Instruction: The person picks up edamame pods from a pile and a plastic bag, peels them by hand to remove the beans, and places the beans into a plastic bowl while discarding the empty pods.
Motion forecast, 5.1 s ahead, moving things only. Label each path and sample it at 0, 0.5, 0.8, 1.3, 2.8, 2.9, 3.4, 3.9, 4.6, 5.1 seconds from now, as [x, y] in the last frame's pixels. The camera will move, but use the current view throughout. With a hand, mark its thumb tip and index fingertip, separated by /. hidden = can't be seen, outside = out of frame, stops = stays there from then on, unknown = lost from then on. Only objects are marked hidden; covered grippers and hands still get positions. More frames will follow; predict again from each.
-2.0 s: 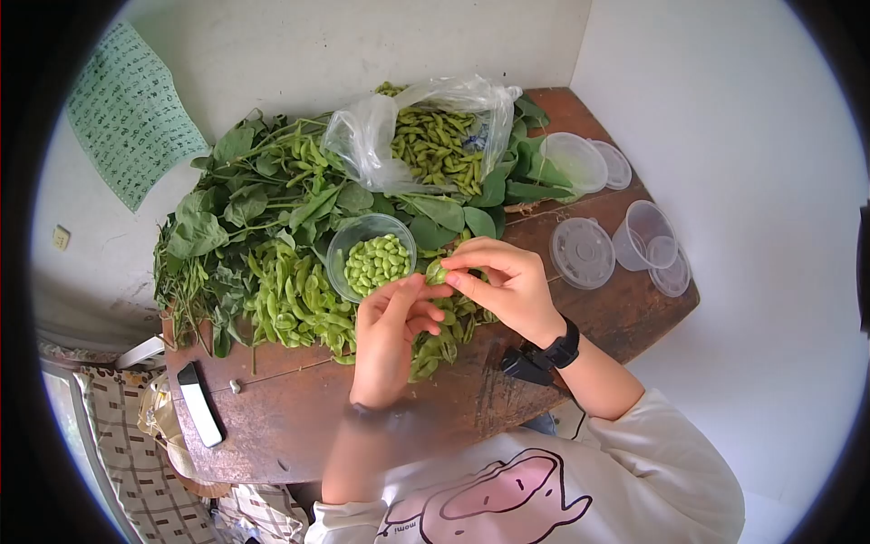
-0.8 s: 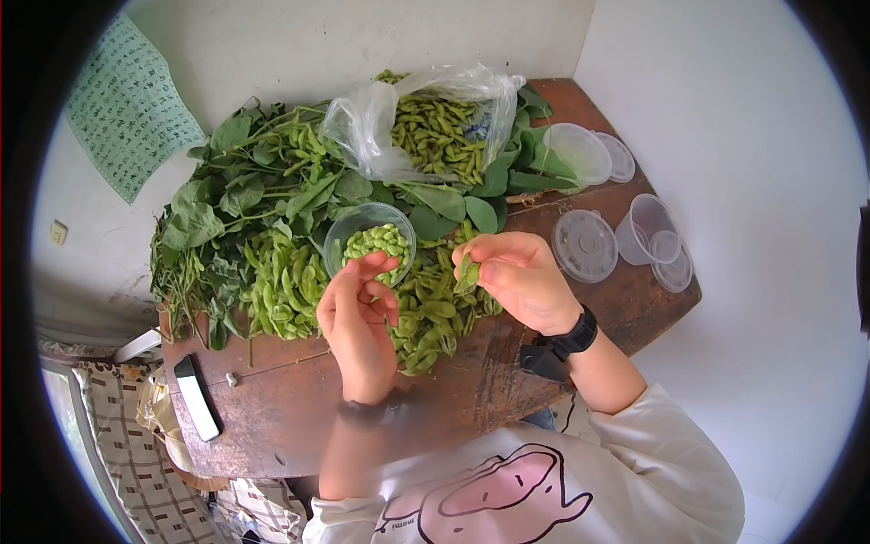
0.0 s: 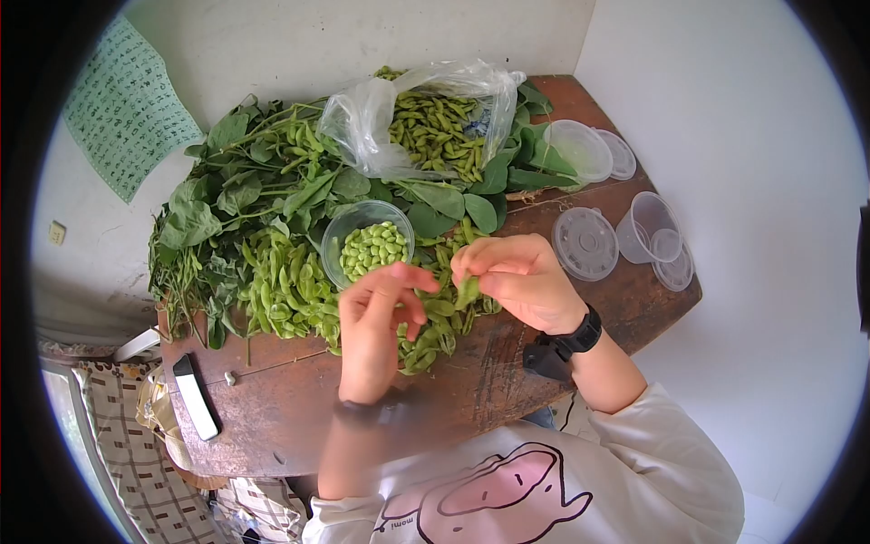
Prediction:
green edamame pod: [468, 290] [448, 278] [441, 277] [449, 279] hidden hidden hidden hidden hidden hidden
left hand: [397, 269]/[424, 279] [437, 286]/[452, 296] [442, 286]/[450, 292] [445, 287]/[445, 286] [435, 288]/[427, 291] [427, 282]/[422, 304] [408, 274]/[408, 299] [416, 276]/[410, 294] stops
right hand: [491, 284]/[482, 267] [466, 276]/[450, 265] [456, 284]/[443, 268] [458, 286]/[443, 278] [364, 245]/[348, 206] [366, 237]/[360, 200] [470, 140]/[470, 138] [443, 156]/[441, 152] [409, 125]/[429, 116] [431, 105]/[440, 103]

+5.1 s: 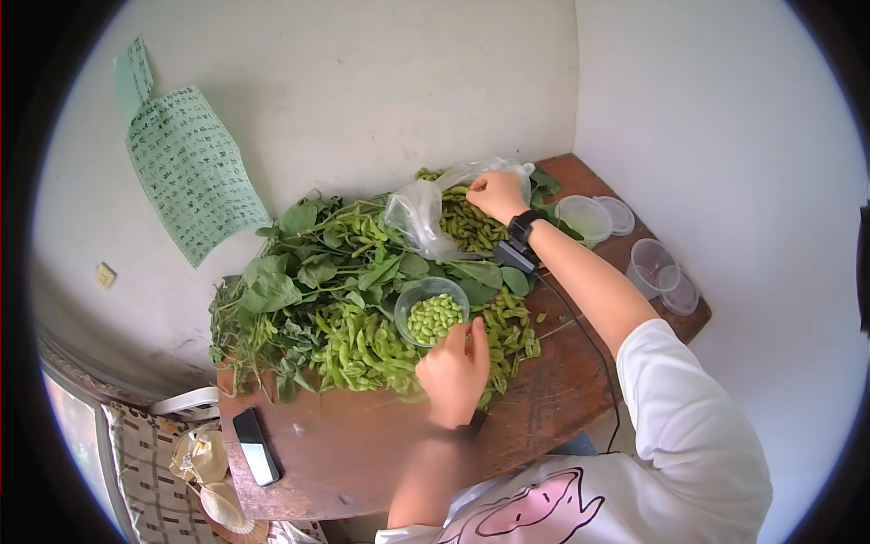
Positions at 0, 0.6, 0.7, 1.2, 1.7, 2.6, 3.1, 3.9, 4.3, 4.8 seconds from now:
green edamame pod: hidden [479, 183] [479, 183] [476, 211] [481, 305] [490, 339] [490, 342] [486, 331] [494, 345] [498, 357]
left hand: [476, 323]/[471, 335] [475, 323]/[469, 330] [476, 322]/[469, 329] [463, 318]/[456, 313] [461, 317]/[474, 314] [480, 349]/[476, 345] [481, 350]/[480, 348] [476, 336]/[479, 326] [480, 347]/[487, 341] [488, 358]/[495, 356]
right hand: [466, 200]/[472, 197] [488, 183]/[481, 198] [487, 185]/[481, 200] [478, 214]/[476, 206] [492, 308]/[482, 297] [509, 337]/[499, 325] [506, 343]/[499, 331] [500, 336]/[491, 319] [508, 349]/[497, 336] [517, 363]/[504, 352]

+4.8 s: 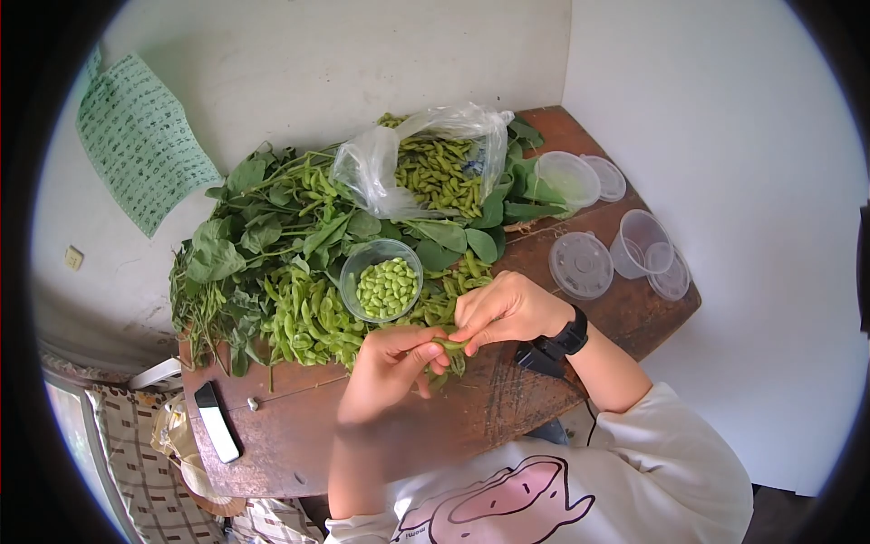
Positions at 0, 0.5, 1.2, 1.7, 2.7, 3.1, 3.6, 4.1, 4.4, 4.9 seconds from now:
green edamame pod: [450, 344] [446, 316] [448, 310] [451, 322] [444, 307] [441, 301] [439, 308] [362, 304] [323, 309] [327, 314]
left hand: [438, 344]/[448, 340] [437, 327]/[449, 319] [440, 325]/[453, 327] [446, 338]/[458, 343] [446, 336]/[459, 332] [437, 322]/[430, 292] [428, 321]/[424, 303] [370, 312]/[359, 296] [337, 315]/[320, 300] [339, 316]/[323, 305]
right hand: [472, 353]/[456, 340] [460, 317]/[448, 306] [456, 310]/[436, 300] [457, 334]/[443, 323] [450, 326]/[427, 288] [450, 310]/[437, 273] [443, 322]/[455, 315] [450, 296]/[441, 280] [454, 323]/[458, 314] [447, 322]/[443, 314]

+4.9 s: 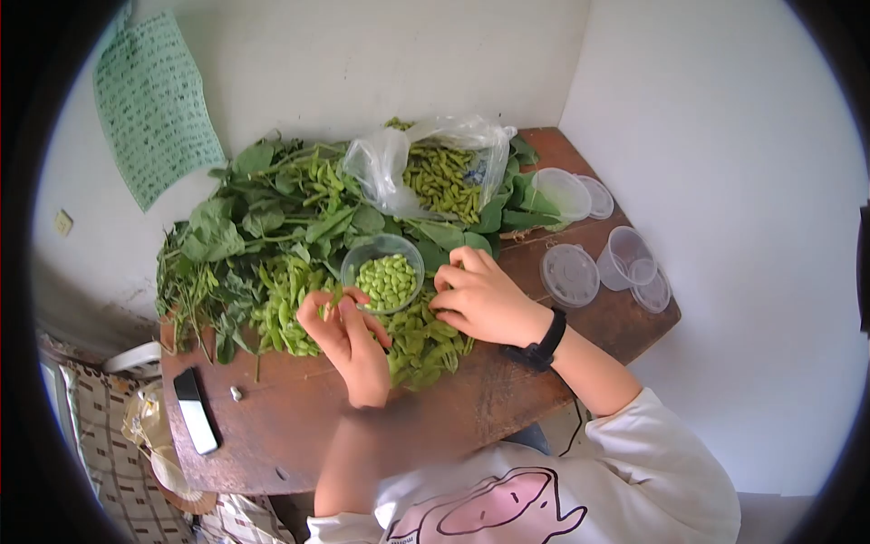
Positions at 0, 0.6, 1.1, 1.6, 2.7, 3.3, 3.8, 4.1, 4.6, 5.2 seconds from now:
green edamame pod: [334, 296] [345, 297] [344, 298] hidden hidden [465, 282] [466, 302] [453, 293] [458, 298] [473, 269]
left hand: [346, 300]/[332, 287] [351, 304]/[345, 302] [354, 302]/[346, 304] [369, 310]/[365, 309] [460, 311]/[470, 286] [447, 283]/[446, 277] [451, 298]/[454, 292] [453, 299]/[450, 282] [451, 304]/[457, 289] [391, 281]/[388, 265]
right hand: [446, 317]/[443, 308] [449, 306]/[450, 307] [450, 305]/[448, 305] [416, 267]/[409, 254] [491, 298]/[474, 296] [478, 284]/[472, 275] [479, 290]/[464, 300] [471, 293]/[463, 285] [474, 293]/[460, 295] [483, 273]/[472, 266]

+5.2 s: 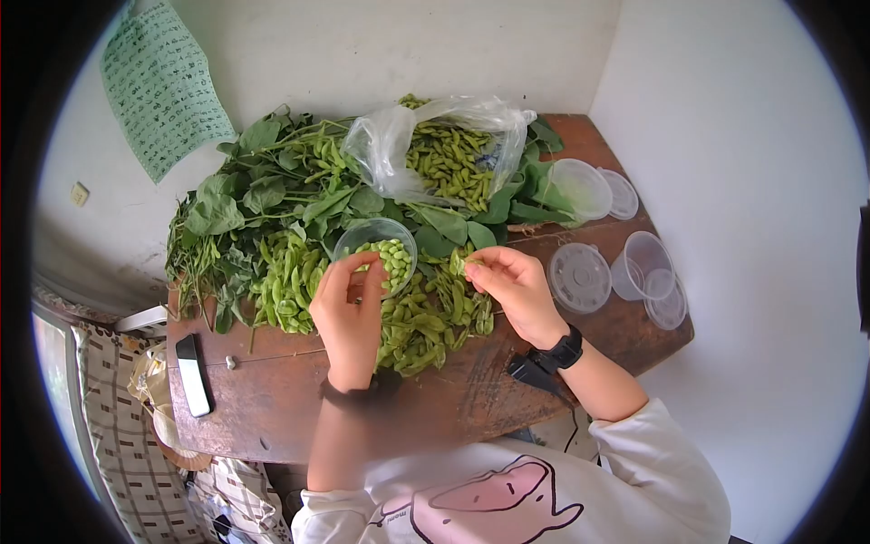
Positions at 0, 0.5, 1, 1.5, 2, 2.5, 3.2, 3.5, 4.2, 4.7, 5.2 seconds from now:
green edamame pod: [465, 265] [449, 290] [459, 304] [448, 284] [469, 304] [467, 304] [449, 298] [446, 299] stops
left hand: [377, 271]/[375, 254] [439, 300]/[433, 284] [443, 308]/[447, 301] [443, 301]/[436, 280] [447, 309]/[445, 289] [441, 307]/[450, 297] [445, 308]/[438, 288] [447, 308]/[438, 296] [447, 311]/[441, 299] [447, 314]/[434, 282] [449, 313]/[426, 287]
right hand: [474, 271]/[465, 262] [459, 302]/[450, 290] [473, 298]/[458, 301] [463, 291]/[458, 284] [464, 312]/[476, 306] [468, 310]/[482, 303] [464, 297]/[455, 288] stops

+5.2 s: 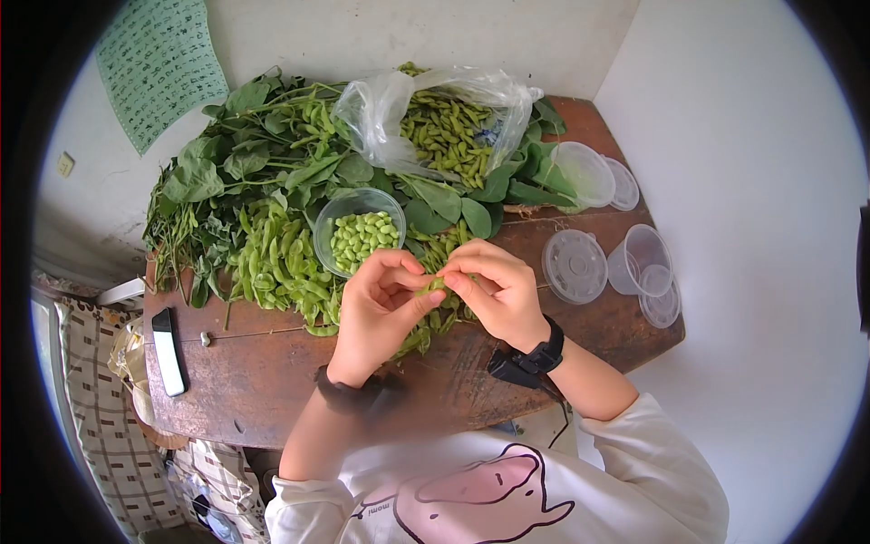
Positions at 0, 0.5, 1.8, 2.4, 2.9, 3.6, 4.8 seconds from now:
green edamame pod: hidden hidden hidden hidden hidden [445, 247] [457, 299]
left hand: [438, 296]/[414, 266] [439, 294]/[423, 251] [343, 243]/[337, 211] [344, 253]/[332, 221] [342, 253]/[333, 228] [436, 261]/[452, 269] [450, 295]/[456, 314]
right hand: [451, 280]/[445, 272] [450, 284]/[449, 277] [453, 263]/[445, 243] [480, 141]/[479, 142] [458, 137]/[469, 137] [453, 255]/[438, 240] [464, 308]/[434, 289]

